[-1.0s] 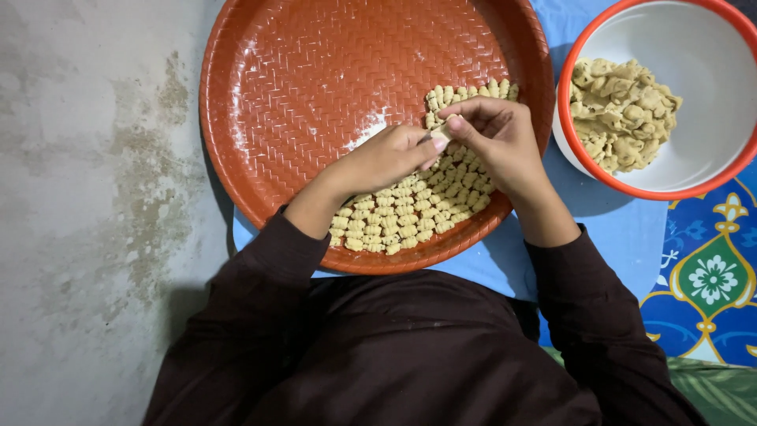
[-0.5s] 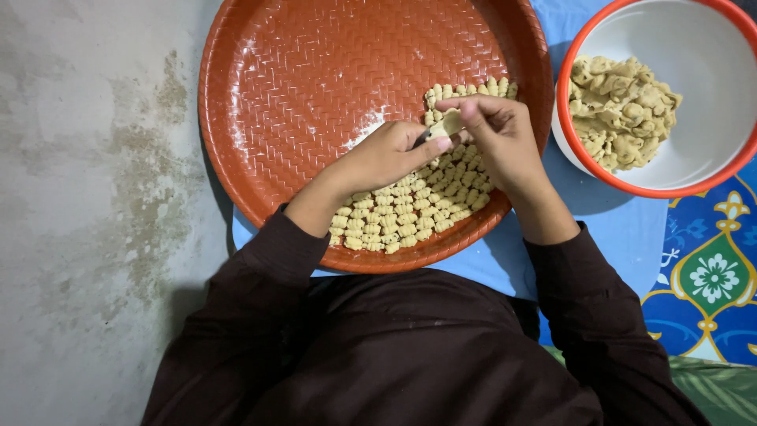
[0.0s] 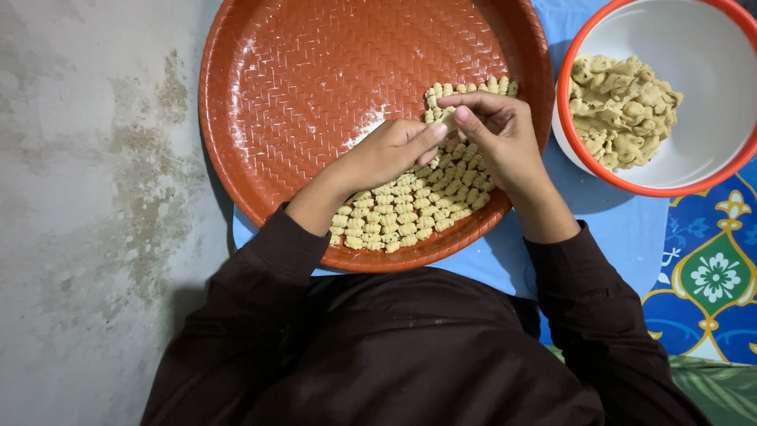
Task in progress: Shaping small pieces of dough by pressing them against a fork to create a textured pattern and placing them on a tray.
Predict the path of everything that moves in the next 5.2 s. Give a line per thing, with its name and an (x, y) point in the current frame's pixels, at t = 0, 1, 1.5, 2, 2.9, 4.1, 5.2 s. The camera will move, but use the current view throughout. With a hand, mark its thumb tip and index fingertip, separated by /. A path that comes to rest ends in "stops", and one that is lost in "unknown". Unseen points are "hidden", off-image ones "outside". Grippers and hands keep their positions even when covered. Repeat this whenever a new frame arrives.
small piece of dough: (448, 123) (444, 135) (450, 134) (454, 140) (461, 159) (452, 136) (449, 144)
left hand: (441, 129)/(425, 165) (436, 139)/(423, 173) (439, 143)/(417, 174) (442, 151)/(419, 178) (448, 171)/(419, 193) (444, 149)/(430, 174) (445, 144)/(428, 180)
right hand: (451, 110)/(441, 99) (445, 120)/(444, 117) (460, 110)/(455, 118) (460, 111)/(455, 122) (473, 116)/(472, 136) (443, 152)/(458, 112) (454, 121)/(454, 133)

